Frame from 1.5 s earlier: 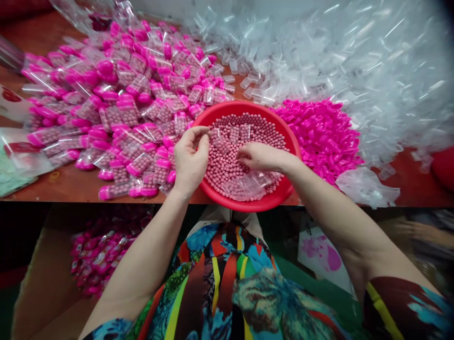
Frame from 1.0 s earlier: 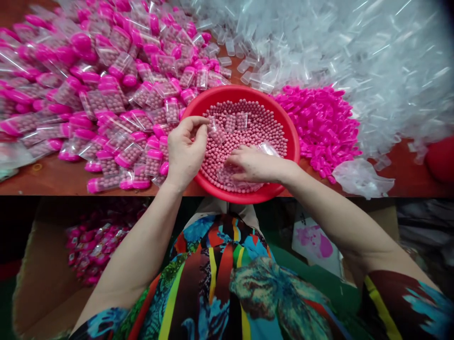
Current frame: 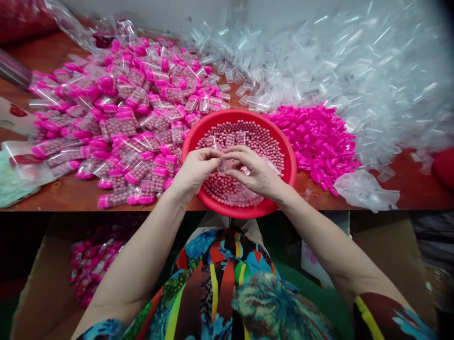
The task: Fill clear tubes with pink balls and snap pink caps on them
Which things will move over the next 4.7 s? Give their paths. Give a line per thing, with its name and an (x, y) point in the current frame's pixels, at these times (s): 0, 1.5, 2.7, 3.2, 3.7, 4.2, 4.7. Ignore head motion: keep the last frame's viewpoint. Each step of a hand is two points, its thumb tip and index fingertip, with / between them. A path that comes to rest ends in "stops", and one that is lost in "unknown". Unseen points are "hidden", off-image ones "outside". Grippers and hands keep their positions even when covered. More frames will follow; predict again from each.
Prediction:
clear tube of pink balls: (224, 164) (240, 166) (251, 165) (249, 162) (252, 160) stops
left hand: (225, 163)/(225, 158) (241, 155)/(246, 158) (256, 157)/(257, 158) (249, 156)/(256, 153) (251, 155)/(260, 151) (254, 154)/(258, 147) (256, 156)/(259, 151)
right hand: (228, 173)/(219, 159) (252, 158)/(245, 155) (312, 157)/(304, 153) (297, 163)/(300, 158) (317, 170)/(318, 165) (329, 182)/(324, 176) (320, 184)/(318, 179)

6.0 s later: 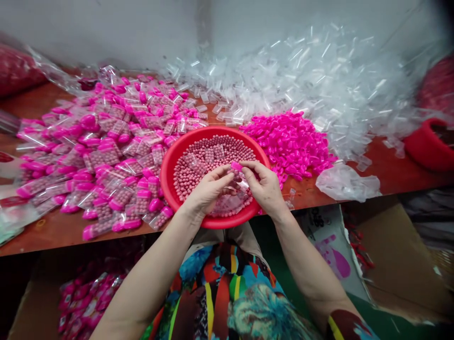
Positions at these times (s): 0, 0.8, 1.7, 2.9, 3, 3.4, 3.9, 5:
clear tube of pink balls: hidden hidden hidden (196, 166) (196, 166) (194, 165) (208, 165) (251, 183)
right hand: (244, 169)/(238, 164) (257, 163)/(240, 160) (246, 149)/(237, 147) (248, 159)/(245, 153) (239, 167)/(231, 163) (198, 175)/(204, 165) (205, 174)/(206, 164) (287, 186)/(285, 181)

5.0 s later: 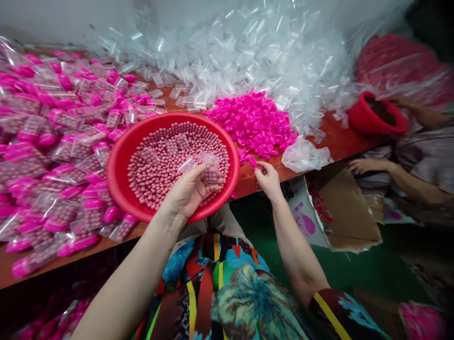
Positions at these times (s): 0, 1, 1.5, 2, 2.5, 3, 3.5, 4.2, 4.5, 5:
clear tube of pink balls: (210, 173) (170, 175) (163, 180) (164, 185) (165, 186) (166, 181) (165, 181) (160, 187) (169, 188) (165, 189)
pink cap: (253, 162) (197, 151) (196, 152) (195, 152) (196, 169) (194, 158) (181, 164) (179, 170) (193, 176) (190, 176)
left hand: (208, 167)/(216, 167) (171, 169)/(181, 168) (164, 169)/(179, 167) (170, 168)/(181, 171) (167, 165)/(183, 171) (182, 177)/(184, 168) (181, 172)/(181, 167) (181, 173)/(184, 170) (189, 177)/(194, 178) (187, 176)/(190, 180)
right hand: (256, 170)/(254, 164) (202, 149)/(203, 146) (203, 154)/(206, 150) (177, 160)/(182, 165) (184, 180)/(184, 149) (189, 164)/(185, 151) (188, 165)/(181, 161) (188, 178)/(179, 174) (199, 134)/(164, 143) (188, 145)/(168, 147)

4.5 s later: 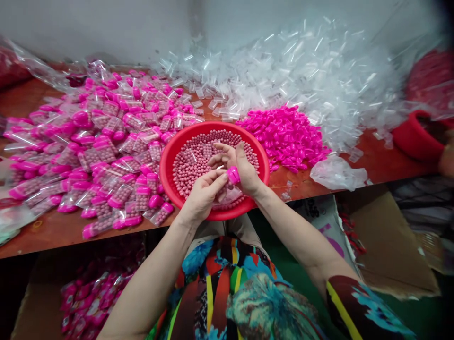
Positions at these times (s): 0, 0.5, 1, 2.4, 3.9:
clear tube of pink balls: (189, 156) (189, 156) (189, 156) (187, 153) (232, 176)
left hand: (232, 175)/(233, 177) (229, 174)/(228, 179) (231, 177)/(229, 181) (175, 145)/(174, 142) (238, 169)/(237, 168)
right hand: (245, 140)/(212, 144) (233, 148)/(212, 148) (227, 158)/(208, 157) (190, 159)/(184, 149) (274, 174)/(271, 166)

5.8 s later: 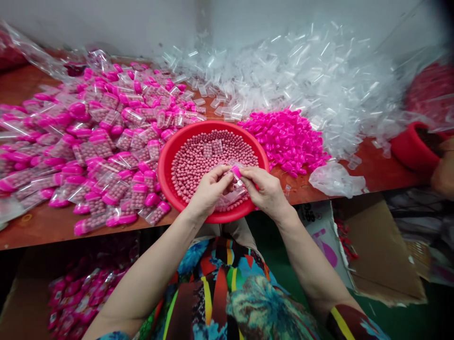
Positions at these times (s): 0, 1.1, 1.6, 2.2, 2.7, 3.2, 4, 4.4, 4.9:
clear tube of pink balls: (231, 180) (229, 179) (237, 184) (234, 182) (228, 174) (167, 129) hidden hidden hidden
pink cap: (236, 171) (235, 171) (246, 180) (243, 178) (233, 164) (170, 117) hidden hidden hidden
clear tube of pink balls: (207, 150) (207, 150) (207, 150) (207, 150) (207, 150) (207, 150) (207, 150) (210, 153) (211, 164)
left hand: (239, 174)/(239, 173) (238, 172)/(238, 172) (245, 177)/(245, 182) (243, 176)/(241, 182) (214, 154)/(237, 160) (174, 123)/(167, 116) (206, 161)/(201, 154) (205, 162)/(201, 157) (210, 163)/(210, 160)
right hand: (243, 181)/(236, 177) (243, 179)/(234, 172) (268, 143)/(234, 141) (252, 144)/(229, 144) (225, 182)/(228, 157) (229, 160)/(227, 156) (211, 149)/(210, 150) (208, 152)/(207, 147) (207, 162)/(212, 165)

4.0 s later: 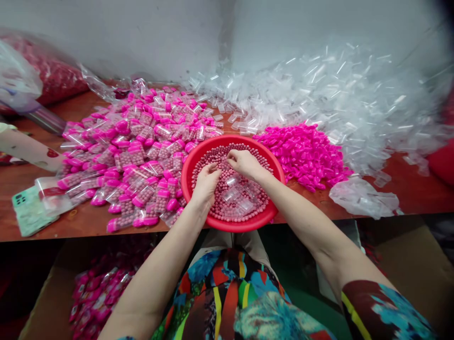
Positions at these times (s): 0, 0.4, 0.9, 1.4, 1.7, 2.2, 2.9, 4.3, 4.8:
clear tube of pink balls: (224, 162) (226, 163) (226, 174) (228, 177) (231, 174) (236, 176) (252, 181) stops
pink cap: hidden hidden hidden hidden hidden hidden (288, 177) (254, 173) (254, 172)
left hand: (224, 171)/(219, 164) (224, 171)/(220, 166) (228, 172)/(229, 170) (233, 175)/(231, 176) (231, 173)/(231, 173) (236, 172)/(236, 169) (252, 173)/(252, 174) (254, 179)/(253, 175) (255, 178)/(254, 174)
right hand: (229, 159)/(227, 161) (225, 162)/(224, 157) (226, 172)/(229, 174) (231, 175)/(233, 177) (240, 176)/(239, 175) (287, 158)/(284, 155) (284, 174)/(285, 175) (259, 172)/(256, 171) (260, 175)/(254, 171)

